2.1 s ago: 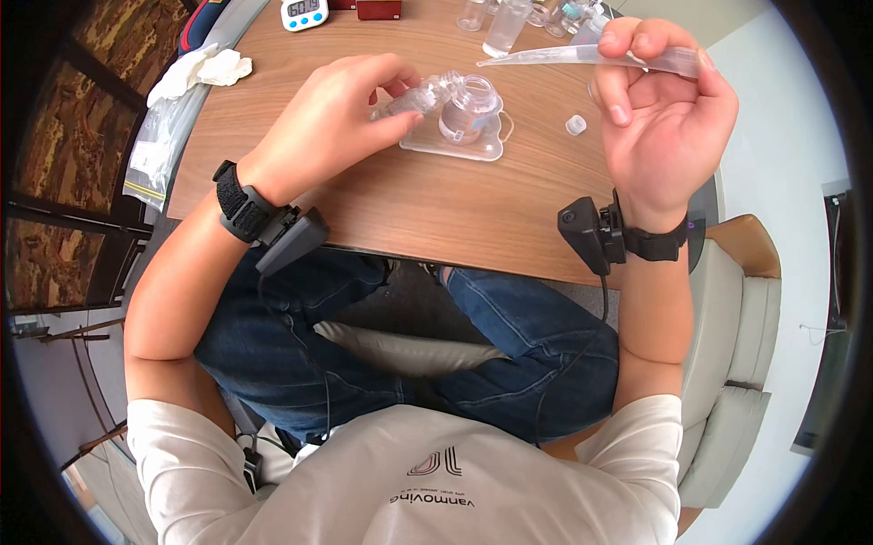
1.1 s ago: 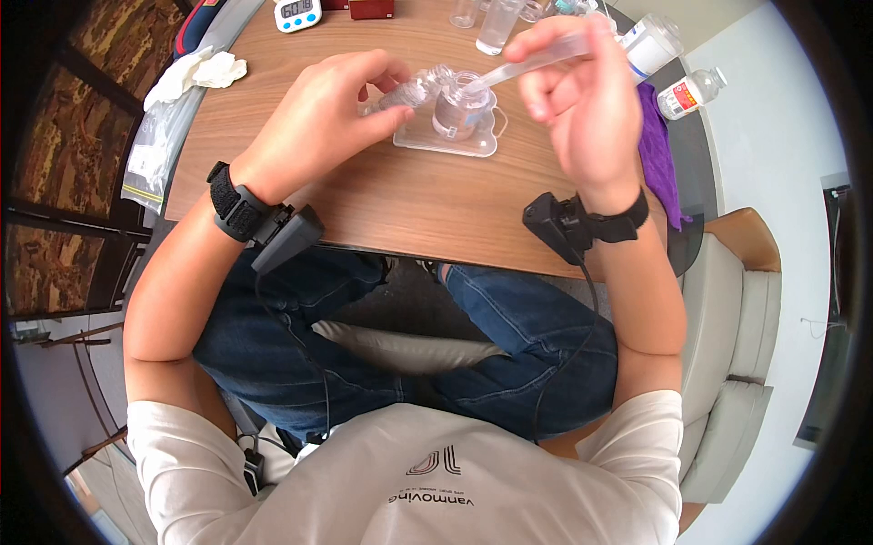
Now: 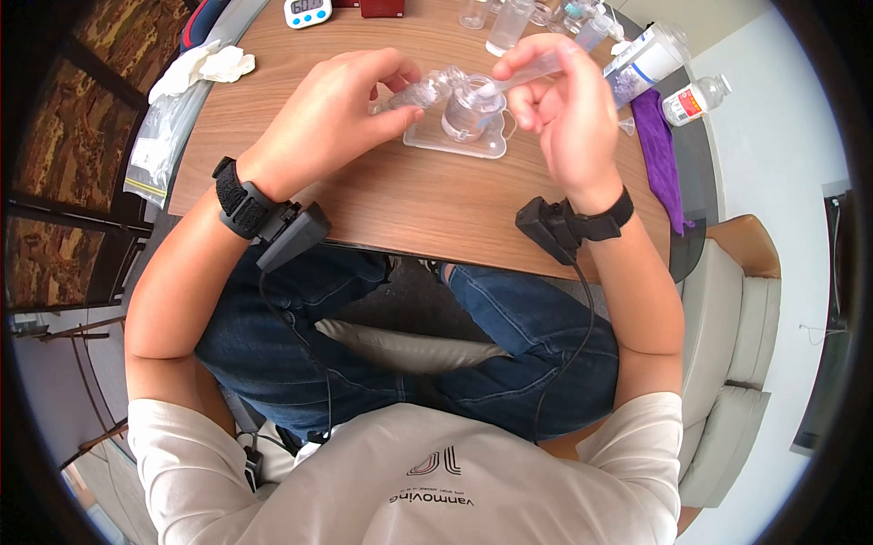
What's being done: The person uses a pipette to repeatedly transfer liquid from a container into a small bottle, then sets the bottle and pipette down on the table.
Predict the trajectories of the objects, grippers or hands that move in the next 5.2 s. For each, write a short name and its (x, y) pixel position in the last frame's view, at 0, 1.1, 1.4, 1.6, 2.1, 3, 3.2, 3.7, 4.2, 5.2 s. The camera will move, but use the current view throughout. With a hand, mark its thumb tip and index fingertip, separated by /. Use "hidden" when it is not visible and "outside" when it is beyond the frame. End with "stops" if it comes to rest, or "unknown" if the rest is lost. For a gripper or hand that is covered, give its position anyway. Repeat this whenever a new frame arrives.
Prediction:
clear plastic pipette: (518, 75) (578, 63) (509, 72) (504, 83) (501, 88) (499, 89) (498, 90) (497, 91) (496, 91) hidden
left hand: (411, 111)/(410, 78) (417, 110)/(414, 80) (408, 108)/(403, 73) (402, 108)/(397, 74) (405, 109)/(400, 79) (421, 116)/(419, 82) (419, 116)/(417, 81) (394, 94)/(400, 62) (399, 104)/(398, 68) (416, 116)/(416, 78)
right hand: (575, 37)/(515, 59) (685, 60)/(610, 45) (554, 23)/(502, 57) (561, 22)/(505, 59) (564, 26)/(504, 60) (689, 43)/(610, 43) (695, 43)/(612, 41) (557, 25)/(509, 57) (560, 27)/(506, 61) (692, 44)/(619, 46)

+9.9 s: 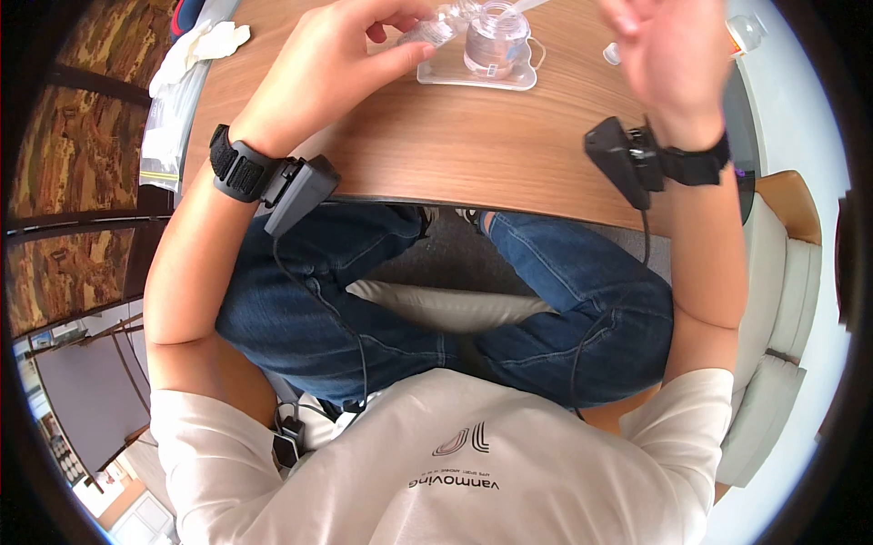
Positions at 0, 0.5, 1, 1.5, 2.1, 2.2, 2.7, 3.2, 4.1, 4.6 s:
small clear bottle: (436, 27) (434, 28) (433, 27) (424, 26) (433, 26) (435, 27) (433, 28) (433, 24) (420, 19) (386, 21)
clear plastic pipette: (525, 5) hidden hidden hidden (521, 3) (519, 4) outside outside outside (511, 6)
left hand: (426, 49)/(423, 13) (428, 49)/(424, 13) (425, 48)/(423, 12) (419, 39)/(410, 12) (426, 46)/(422, 7) (426, 46)/(423, 8) (422, 48)/(421, 10) (425, 38)/(421, 8) (409, 35)/(404, 5) (374, 24)/outside

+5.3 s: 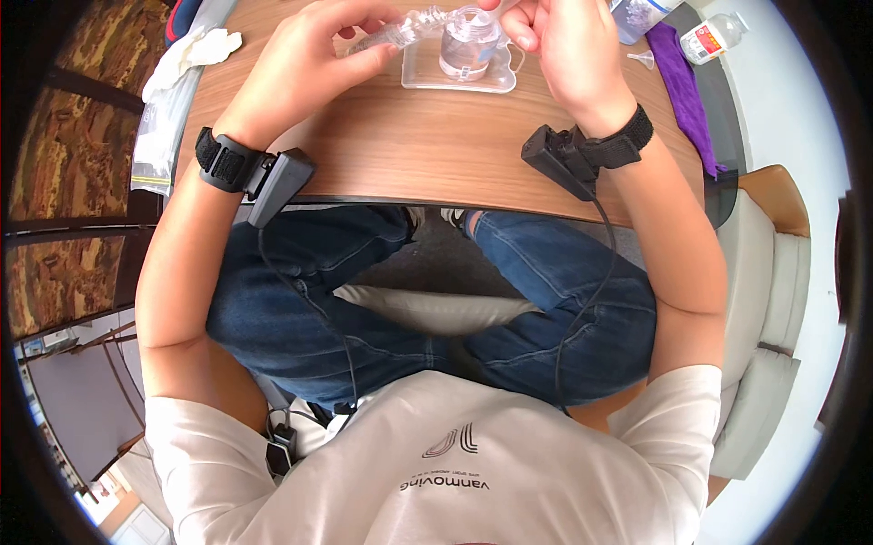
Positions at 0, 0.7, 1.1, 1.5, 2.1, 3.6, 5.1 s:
small clear bottle: (404, 31) (405, 28) (404, 28) (384, 35) (383, 34) (407, 32) (405, 34)
clear plastic pipette: (499, 10) (459, 2) (460, 4) hidden hidden hidden hidden
left hand: (386, 49)/(390, 13) (395, 47)/(398, 12) (393, 47)/(396, 10) (383, 35)/(372, 15) (376, 32)/(363, 4) (406, 42)/(402, 14) (402, 34)/(397, 4)

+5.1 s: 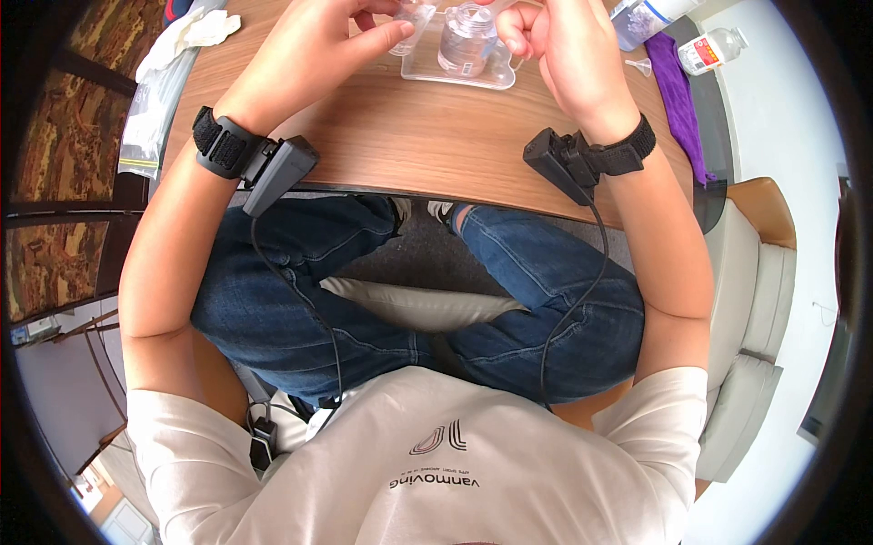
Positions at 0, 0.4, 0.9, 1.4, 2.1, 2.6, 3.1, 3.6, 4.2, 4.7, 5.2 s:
small clear bottle: (411, 23) (409, 23) (408, 19) (426, 15) (421, 11) (384, 35) (400, 21) (420, 12) outside outside (370, 4)
clear plastic pipette: hidden hidden (506, 8) outside outside outside (504, 1) outside outside (503, 6) (482, 15)
left hand: (408, 23)/outside (405, 24)/outside (402, 27)/outside (413, 31)/outside (410, 28)/outside (388, 18)/outside (389, 32)/outside (413, 26)/outside (371, 14)/outside outside (367, 16)/outside

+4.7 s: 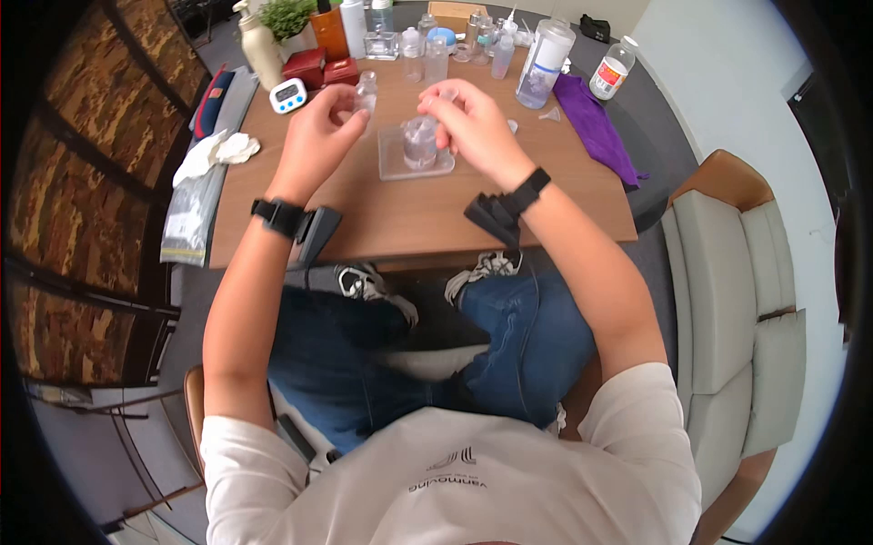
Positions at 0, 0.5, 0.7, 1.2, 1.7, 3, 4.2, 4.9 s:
small clear bottle: (366, 95) (352, 131) (349, 133) (378, 142) (382, 141) (349, 145) (349, 144) (358, 145)
clear plastic pipette: (435, 112) (424, 123) (418, 120) (462, 99) (463, 101) (438, 113) (444, 112) (448, 107)
small clear funnel: (551, 114) (551, 114) (551, 114) hidden hidden (551, 112) (455, 83) (454, 73)
left hand: (363, 114)/(353, 97) (352, 140)/(343, 122) (347, 142)/(342, 124) (374, 156)/(371, 133) (379, 155)/(376, 134) (348, 155)/(341, 138) (348, 155)/(339, 135) (354, 159)/(347, 136)
right hand: (427, 101)/(422, 102) (433, 81)/(411, 96) (438, 77)/(416, 98) (499, 53)/(466, 70) (516, 57)/(471, 70) (558, 109)/(561, 114) (475, 69)/(440, 77) (451, 75)/(431, 95)

